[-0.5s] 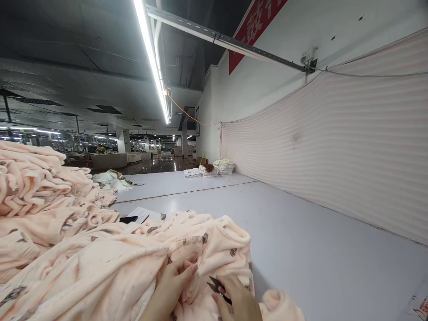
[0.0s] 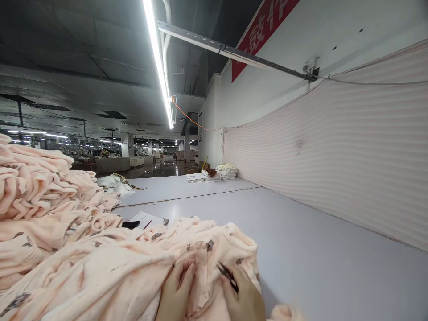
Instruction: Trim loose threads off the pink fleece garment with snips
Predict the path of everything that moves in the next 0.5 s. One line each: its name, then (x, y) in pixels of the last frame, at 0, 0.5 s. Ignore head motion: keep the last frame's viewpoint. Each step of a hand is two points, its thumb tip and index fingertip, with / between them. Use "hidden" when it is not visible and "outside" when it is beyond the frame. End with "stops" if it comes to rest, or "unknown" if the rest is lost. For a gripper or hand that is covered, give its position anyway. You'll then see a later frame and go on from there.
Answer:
black thread snips: (229, 276) (219, 271)
left hand: (195, 264)/(196, 264) (196, 254)/(198, 256)
right hand: (224, 276)/(220, 269) (216, 272)/(211, 264)

